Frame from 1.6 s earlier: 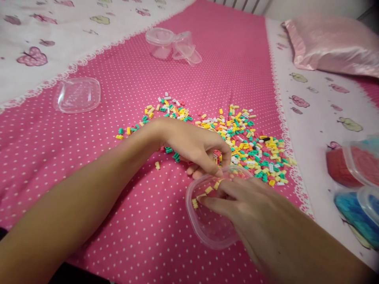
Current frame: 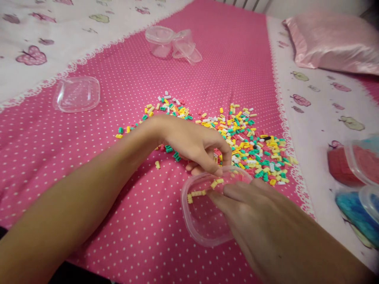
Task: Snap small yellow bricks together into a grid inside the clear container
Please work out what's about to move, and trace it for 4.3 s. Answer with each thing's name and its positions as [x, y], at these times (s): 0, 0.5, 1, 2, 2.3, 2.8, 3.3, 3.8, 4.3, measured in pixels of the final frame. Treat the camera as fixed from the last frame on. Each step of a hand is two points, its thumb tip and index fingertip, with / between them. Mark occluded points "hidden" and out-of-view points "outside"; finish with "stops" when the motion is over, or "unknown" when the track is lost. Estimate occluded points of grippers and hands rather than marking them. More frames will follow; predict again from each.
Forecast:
left hand: [224, 177]/[226, 178] [223, 178]/[225, 177] [221, 180]/[225, 178] [221, 178]/[225, 178] [220, 182]/[225, 178] [219, 177]/[225, 177] [221, 178]/[225, 178] [215, 177]/[222, 177] [211, 172]/[217, 175]
right hand: [235, 205]/[211, 204] [224, 205]/[202, 206] [239, 206]/[206, 199] [232, 201]/[203, 196] [244, 201]/[213, 198] [245, 199]/[224, 201] [241, 196]/[221, 193] [233, 188]/[224, 194] [224, 185]/[220, 190]

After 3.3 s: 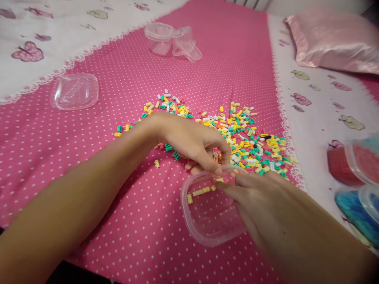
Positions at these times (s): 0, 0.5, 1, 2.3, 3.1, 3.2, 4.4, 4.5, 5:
clear plastic container: [214, 205] [214, 205] [210, 199] stops
left hand: [221, 177]/[224, 177] [215, 176]/[221, 176] [211, 172]/[217, 174] [214, 174]/[219, 174] [214, 175]/[218, 174] [213, 177]/[218, 174] [215, 171]/[218, 172] [213, 171]/[218, 172] [211, 171]/[217, 171]
right hand: [241, 195]/[220, 193] [232, 187]/[223, 193] [223, 184]/[220, 189] [227, 178]/[219, 184] [231, 177]/[223, 185] [231, 178]/[222, 184] [215, 174]/[212, 178] [215, 174]/[210, 176] [224, 172]/[220, 177]

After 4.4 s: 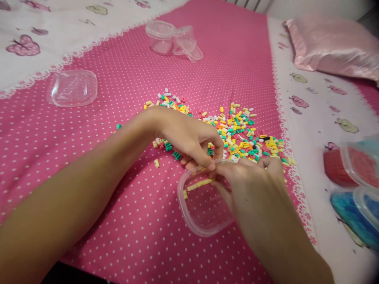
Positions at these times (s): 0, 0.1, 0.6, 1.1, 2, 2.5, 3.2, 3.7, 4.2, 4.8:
clear plastic container: [209, 198] [209, 198] [211, 199] [221, 199] [221, 190] [221, 190] [211, 208] [210, 208] [212, 206] [211, 205]
small yellow brick: hidden hidden hidden hidden hidden [279, 157] [199, 203] [195, 204] stops
left hand: [215, 171]/[218, 172] [214, 171]/[219, 172] [212, 172]/[217, 172] [218, 177]/[214, 169] [228, 132]/[214, 133] [231, 140]/[219, 140] [209, 189]/[207, 167] [209, 192]/[205, 168] [212, 189]/[203, 168] [211, 188]/[203, 168]
right hand: [215, 174]/[212, 178] [215, 174]/[210, 176] [224, 173]/[220, 177] [276, 145]/[268, 144] [269, 165]/[259, 159] [274, 160]/[267, 162] [211, 196]/[198, 204] [216, 191]/[199, 201] [237, 200]/[214, 214] [228, 206]/[199, 209]

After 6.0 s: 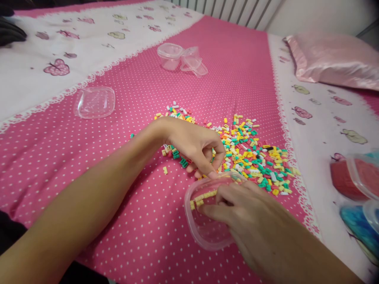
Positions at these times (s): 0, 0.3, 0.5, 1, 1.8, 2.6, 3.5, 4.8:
left hand: [218, 193]/[209, 174] [216, 192]/[209, 175] [217, 193]/[210, 175] [217, 193]/[210, 175] [219, 191]/[210, 176] [218, 185]/[209, 174] [215, 185]/[210, 174] [233, 142]/[218, 141]
right hand: [225, 210]/[205, 220] [229, 199]/[202, 198] [225, 199]/[202, 203] [231, 198]/[206, 202] [224, 207]/[208, 216] [238, 199]/[219, 211] [224, 202]/[208, 204] [261, 173]/[257, 164]

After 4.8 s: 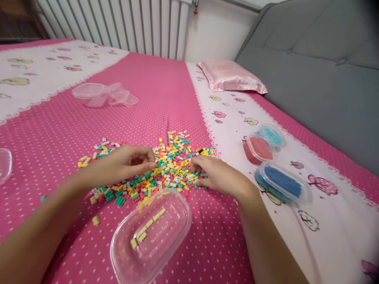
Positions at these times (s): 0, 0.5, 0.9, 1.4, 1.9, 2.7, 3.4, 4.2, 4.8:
row of small yellow bricks: [150, 222] [150, 222] [150, 222] [150, 222] [150, 222] [150, 222] [152, 235] [148, 240] [148, 238]
small yellow brick: [142, 237] [142, 237] [142, 237] [142, 237] [142, 237] [142, 237] [142, 237] [142, 237] [141, 249]
small yellow brick: hidden hidden hidden [157, 222] [155, 241] [153, 239] [153, 238] [147, 243] [146, 240]
left hand: [158, 170]/[149, 172] [157, 171]/[148, 174] [156, 174]/[150, 175] [156, 175]/[151, 176] [154, 174]/[150, 176] stops
right hand: [200, 181]/[194, 174] [200, 178]/[196, 177] [199, 179]/[198, 181] [172, 210]/[159, 223] [164, 234]/[157, 248] [166, 229]/[159, 238] [166, 231]/[158, 241] [157, 238]/[143, 246] [156, 235]/[149, 245]

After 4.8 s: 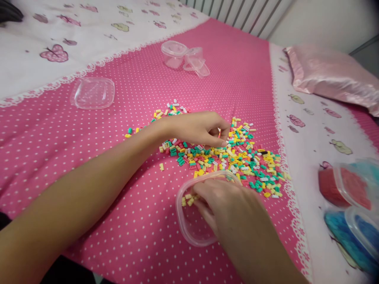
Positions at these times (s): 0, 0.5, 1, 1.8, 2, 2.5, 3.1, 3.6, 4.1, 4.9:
clear plastic container: [207, 208] [207, 208] [207, 208] [204, 214] [197, 217] [202, 231] stops
row of small yellow bricks: [189, 197] [188, 197] [193, 191] [193, 191] [188, 195] [189, 206] [190, 209] [193, 209] [193, 209] [190, 209]
left hand: [221, 145]/[218, 147] [220, 145]/[219, 148] [222, 136]/[212, 145] [181, 246]/[188, 224] [180, 250]/[183, 230] [180, 262]/[188, 250] [178, 257]/[196, 238] [176, 255]/[200, 238] [174, 250]/[192, 234] [174, 247]/[188, 241]
right hand: [202, 199]/[197, 204] [200, 199]/[195, 203] [233, 171]/[225, 172] [243, 219]/[224, 196] [226, 237]/[202, 206] [227, 251]/[203, 228] [227, 257]/[199, 246] [226, 257]/[195, 239] [224, 255]/[193, 236] [228, 253]/[201, 228]

